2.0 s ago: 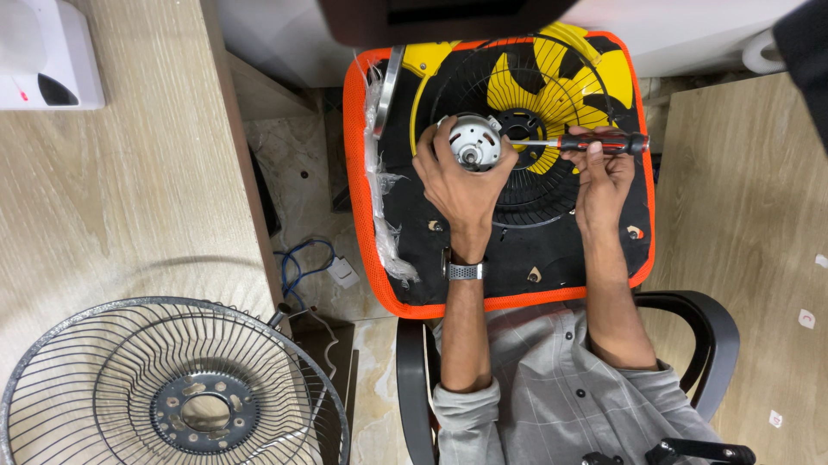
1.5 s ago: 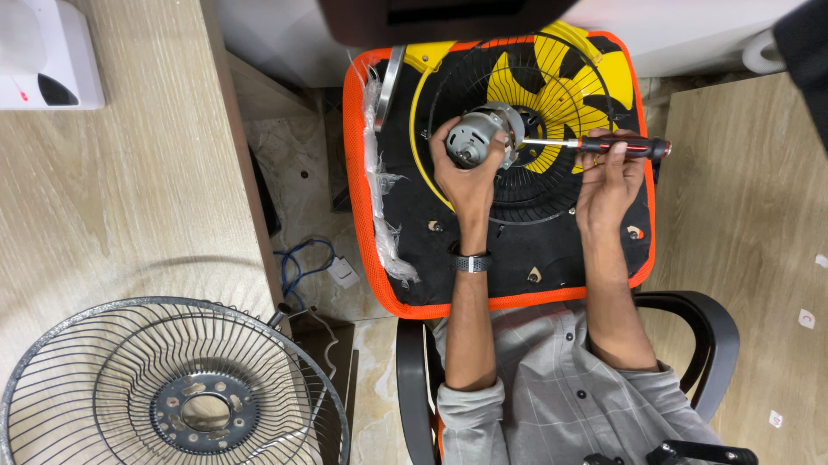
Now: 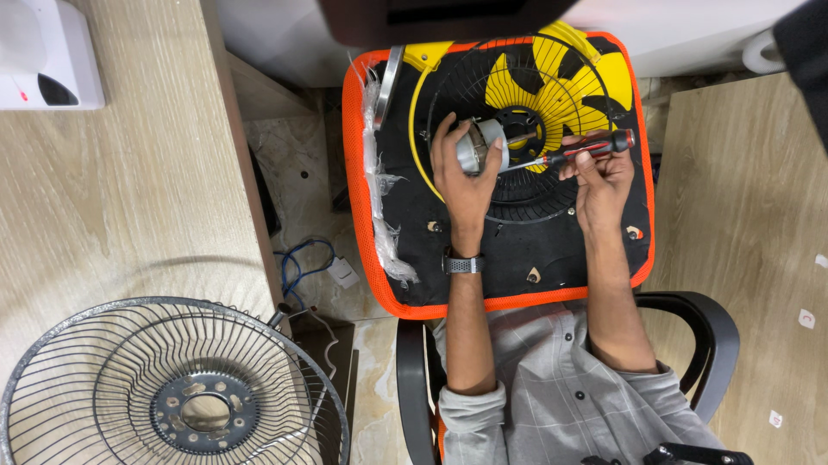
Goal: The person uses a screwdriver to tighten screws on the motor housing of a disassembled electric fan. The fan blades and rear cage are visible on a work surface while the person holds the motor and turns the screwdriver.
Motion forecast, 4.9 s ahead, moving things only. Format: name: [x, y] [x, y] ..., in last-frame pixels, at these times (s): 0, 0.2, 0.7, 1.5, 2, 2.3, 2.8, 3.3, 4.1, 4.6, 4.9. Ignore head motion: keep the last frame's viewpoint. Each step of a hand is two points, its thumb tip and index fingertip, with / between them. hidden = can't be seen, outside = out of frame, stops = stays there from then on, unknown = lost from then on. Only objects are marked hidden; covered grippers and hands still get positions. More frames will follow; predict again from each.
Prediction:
red and black screwdriver: [569, 154] [572, 152] [598, 149] [590, 148] [575, 145] [574, 150] [574, 149] [572, 143] [577, 153] stops
left hand: [496, 143]/[468, 124] [495, 149]/[468, 123] [492, 155]/[469, 126] [485, 161]/[469, 127] [488, 162]/[468, 126] [487, 165]/[471, 128] [490, 163]/[474, 128] [489, 164]/[474, 130] [486, 149]/[475, 134] [490, 144]/[476, 128] [497, 151]/[488, 129]
right hand: [581, 152]/[591, 137] [586, 149]/[593, 136] [643, 146]/[626, 134] [624, 142]/[612, 144] [599, 150]/[594, 137] [598, 151]/[592, 139] [599, 154]/[595, 137] [595, 154]/[589, 133] [596, 150]/[585, 143] [596, 151]/[594, 133] [595, 147]/[592, 136]

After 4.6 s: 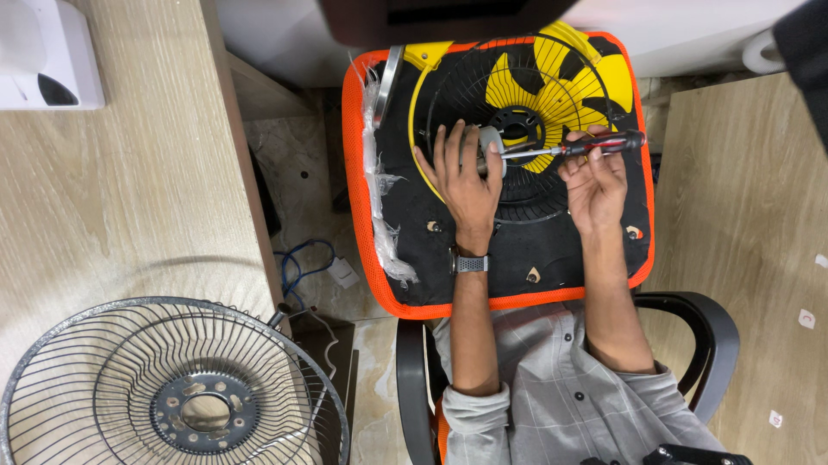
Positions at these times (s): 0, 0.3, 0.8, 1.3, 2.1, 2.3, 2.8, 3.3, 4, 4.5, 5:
right hand: [597, 151]/[595, 132] [596, 146]/[593, 135] [598, 150]/[591, 138] [588, 159]/[592, 134] stops

